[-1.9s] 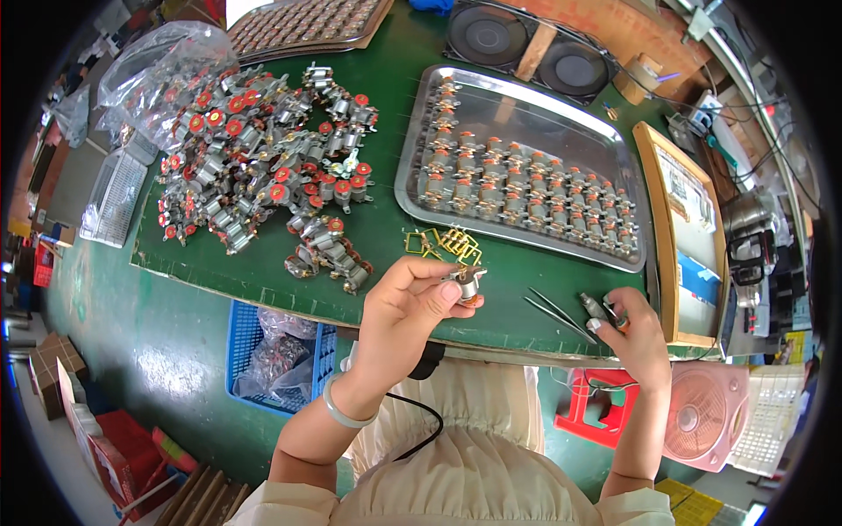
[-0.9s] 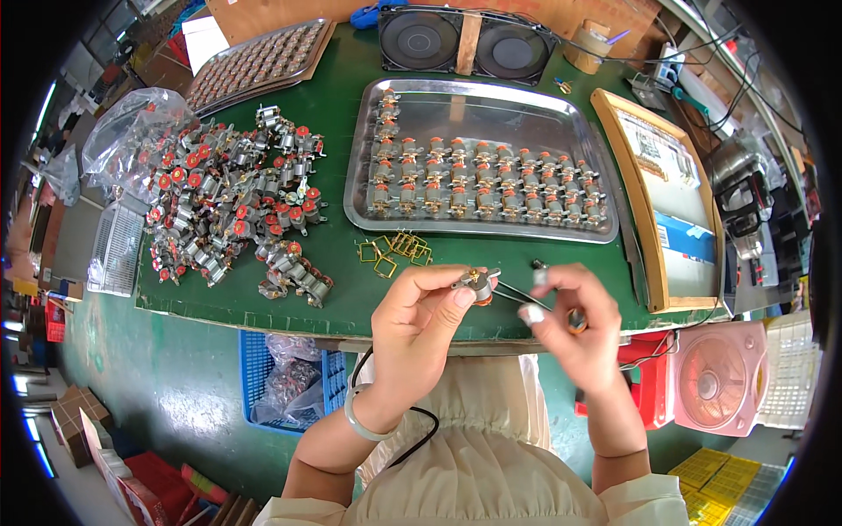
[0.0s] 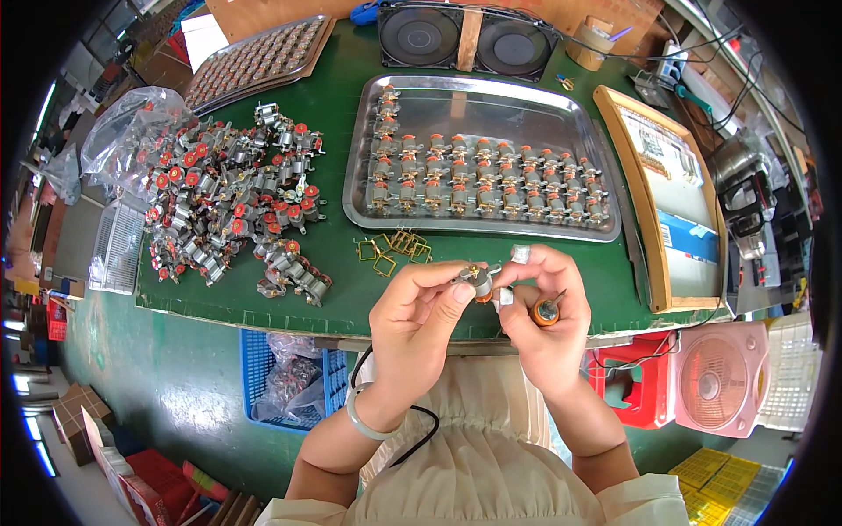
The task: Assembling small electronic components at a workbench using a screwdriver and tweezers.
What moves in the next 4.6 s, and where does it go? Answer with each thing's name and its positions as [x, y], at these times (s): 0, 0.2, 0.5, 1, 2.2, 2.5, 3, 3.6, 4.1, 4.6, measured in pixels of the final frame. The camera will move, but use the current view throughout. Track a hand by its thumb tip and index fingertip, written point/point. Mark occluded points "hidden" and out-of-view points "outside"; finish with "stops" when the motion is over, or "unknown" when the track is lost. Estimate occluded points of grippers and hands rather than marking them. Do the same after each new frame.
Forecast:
small metal coil component with red cap: [478, 281] [478, 281] [490, 284] [478, 260] [464, 255] [456, 255] [442, 254] [302, 271] [306, 278] [415, 285]
orange-handled screwdriver: [546, 312] [541, 323] [550, 324] [580, 319] [545, 312] [537, 313] [548, 306] [524, 279] [439, 276] [491, 267]
silver cylindrical hand tool: hidden hidden hidden [539, 286] [506, 291] [499, 292] [496, 291] [535, 266] [561, 249] [561, 249]
left hand: [465, 291]/[468, 269] [467, 290]/[468, 271] [474, 295]/[475, 275] [458, 261]/[468, 249] [443, 261]/[448, 246] [434, 260]/[442, 246] [418, 261]/[423, 245] [281, 279]/[288, 263] [285, 286]/[289, 271] [405, 292]/[401, 272]
right hand: [495, 301]/[522, 251] [495, 308]/[522, 259] [497, 312]/[534, 257] [549, 304]/[562, 277] [507, 296]/[514, 293] [486, 315]/[508, 288] [505, 301]/[509, 299] [502, 286]/[518, 265] [439, 269]/[429, 234] [446, 279]/[448, 230]

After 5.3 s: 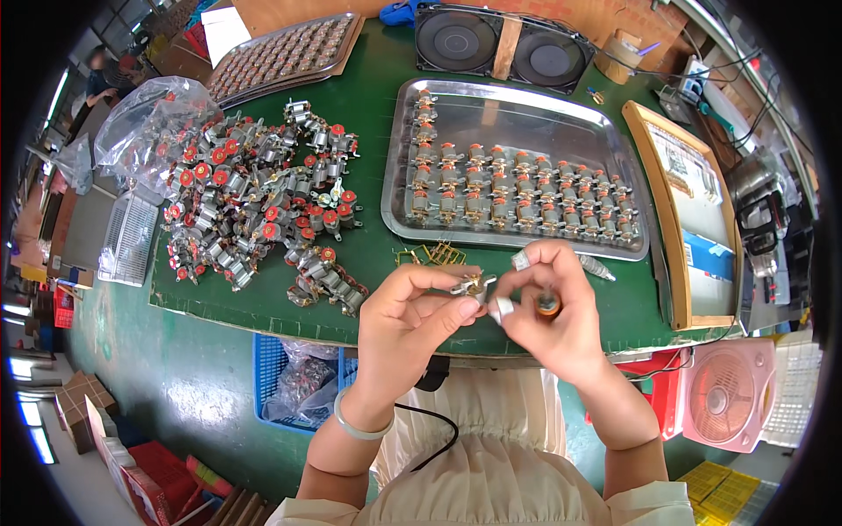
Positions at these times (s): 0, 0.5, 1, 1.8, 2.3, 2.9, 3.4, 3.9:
small metal coil component with red cap: [472, 289] [454, 260] [461, 255] [471, 263] [466, 267] [505, 300] stops
orange-handled screwdriver: [547, 304] [522, 327] [522, 311] [532, 311] [536, 324] [571, 260] [555, 251] [549, 251]
small brass frame bracket: [472, 283] [459, 271] [467, 265] [461, 259] [457, 261] hidden hidden hidden
left hand: [464, 299]/[456, 273] [437, 267]/[437, 232] [448, 265]/[441, 228] [462, 278]/[447, 236] [456, 283]/[445, 240] [500, 315]/[506, 284] stops
right hand: [499, 308]/[521, 266] [511, 343]/[516, 300] [521, 322]/[527, 284] [565, 310]/[538, 310] [552, 301]/[533, 312] [565, 276]/[585, 209] [560, 257]/[567, 196] [564, 252]/[550, 194]

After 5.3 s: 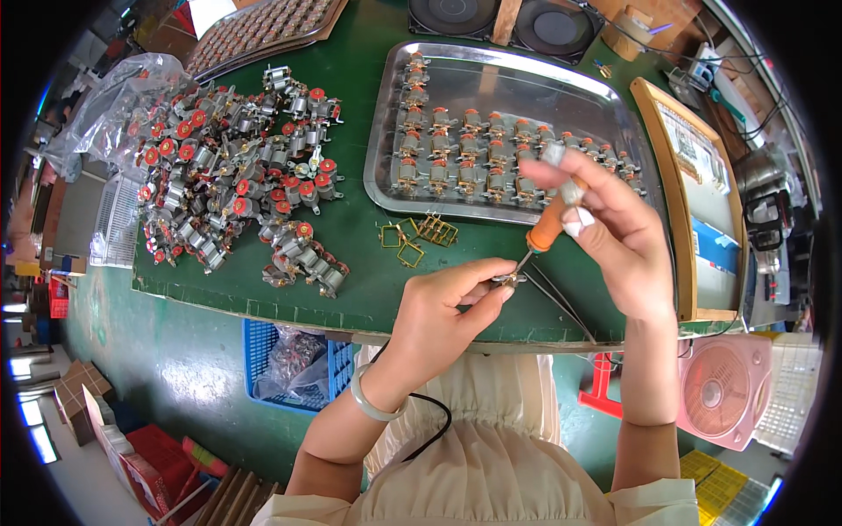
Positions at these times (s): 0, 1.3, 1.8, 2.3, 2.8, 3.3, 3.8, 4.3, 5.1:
small metal coil component with red cap: [508, 280] [520, 282] [527, 281] [495, 241] [484, 225] [483, 226] [503, 247] [493, 257] [513, 262]
orange-handled screwdriver: [549, 224] [601, 280] [620, 285] [584, 320] [542, 293] [541, 307] [542, 321] [534, 325] [556, 304]
small brass frame bracket: hidden [511, 286] [520, 285] [487, 234] [475, 218] [474, 218] [494, 241] [486, 247] [509, 255]
left hand: [503, 294]/[506, 264] [496, 264]/[516, 245] [509, 279]/[521, 243] [483, 256]/[489, 213] [469, 236]/[470, 200] [471, 239]/[461, 197] [479, 251]/[485, 208] [462, 249]/[479, 224] [501, 272]/[499, 255]
right hand: [560, 212]/[560, 161] [562, 271]/[547, 255] [585, 272]/[567, 256] [579, 326]/[582, 293] [536, 316]/[545, 292] [564, 294]/[524, 296] [559, 287]/[521, 321] [550, 303]/[517, 319] [517, 295]/[526, 264]

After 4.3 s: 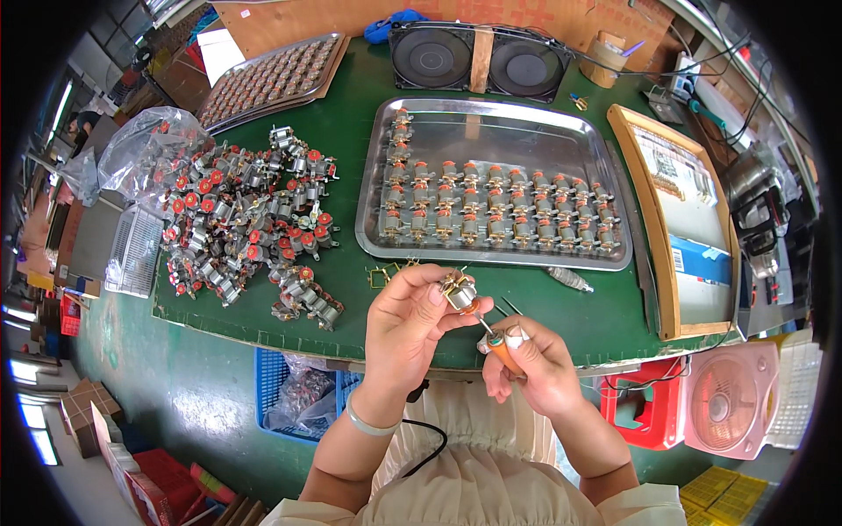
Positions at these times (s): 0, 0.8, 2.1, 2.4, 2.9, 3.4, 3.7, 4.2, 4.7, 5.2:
small metal coil component with red cap: [460, 293] [481, 296] [465, 278] [480, 284] [476, 280] [480, 284] [483, 286] [487, 288] [476, 283] [474, 281]
orange-handled screwdriver: [504, 351] [524, 332] [548, 337] [565, 353] [567, 337] [571, 340] [546, 376] [568, 316] [562, 361] [558, 355]
metal tweezers: [509, 309] hidden [519, 317] [525, 315] [512, 315] [515, 320] [511, 322] [529, 342] [512, 325] [506, 323]
small brass frame bracket: [454, 285] [473, 291] [462, 286] [478, 291] [470, 284] [474, 288] [477, 290] [480, 292] [471, 290] [468, 287]
left hand: [432, 287]/[449, 266] [467, 306]/[465, 291] [445, 290]/[444, 279] [466, 300]/[462, 286] [477, 300]/[464, 288] [470, 308]/[464, 290] [472, 306]/[466, 290] [476, 308]/[469, 294] stops
right hand: [516, 331]/[489, 347] [489, 325]/[495, 298] [539, 336]/[549, 313] [536, 329]/[540, 305] [525, 338]/[521, 318] [532, 345]/[527, 319] [536, 352]/[527, 321] [538, 334]/[511, 336] [520, 349]/[526, 327] [517, 346]/[516, 328]

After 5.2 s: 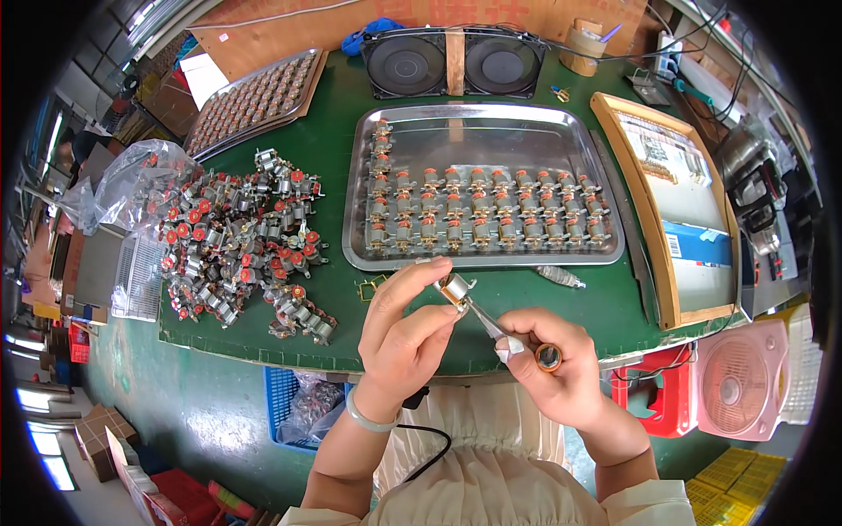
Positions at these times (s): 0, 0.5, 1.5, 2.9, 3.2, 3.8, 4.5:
small metal coil component with red cap: [454, 289] [442, 281] hidden hidden [407, 162] stops
orange-handled screwdriver: [547, 356] [547, 353] [415, 164] [419, 166] [420, 161] hidden hidden
metal tweezers: [492, 327] [504, 324] [534, 321] stops
left hand: [459, 310]/[449, 305] [454, 308]/[434, 299] [466, 320]/[455, 306] [480, 320]/[473, 309] [479, 318]/[471, 308] [456, 303]/[456, 297] [443, 292]/[445, 280]
right hand: [504, 349]/[503, 332] [528, 344]/[523, 326] [432, 163]/[425, 159] stops

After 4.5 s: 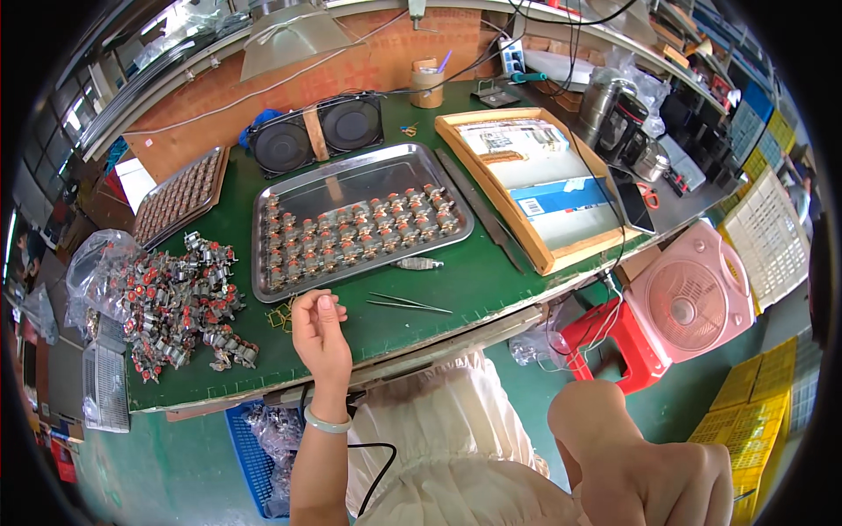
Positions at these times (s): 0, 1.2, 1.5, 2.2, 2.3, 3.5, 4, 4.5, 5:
orange-handled screwdriver: hidden hidden hidden [255, 363] [252, 377] [262, 352] [293, 341] [316, 356] [327, 323]
small metal coil component with red cap: hidden hidden hidden [228, 353] [230, 355] [238, 363] [273, 345] [288, 347] [243, 363]
left hand: [325, 299]/[327, 292] [339, 306]/[343, 302] [339, 310]/[344, 305] [244, 373]/[236, 349] [242, 376]/[235, 352] [254, 365]/[235, 350] [284, 356]/[275, 332] [288, 355]/[275, 336] [243, 371]/[235, 362]

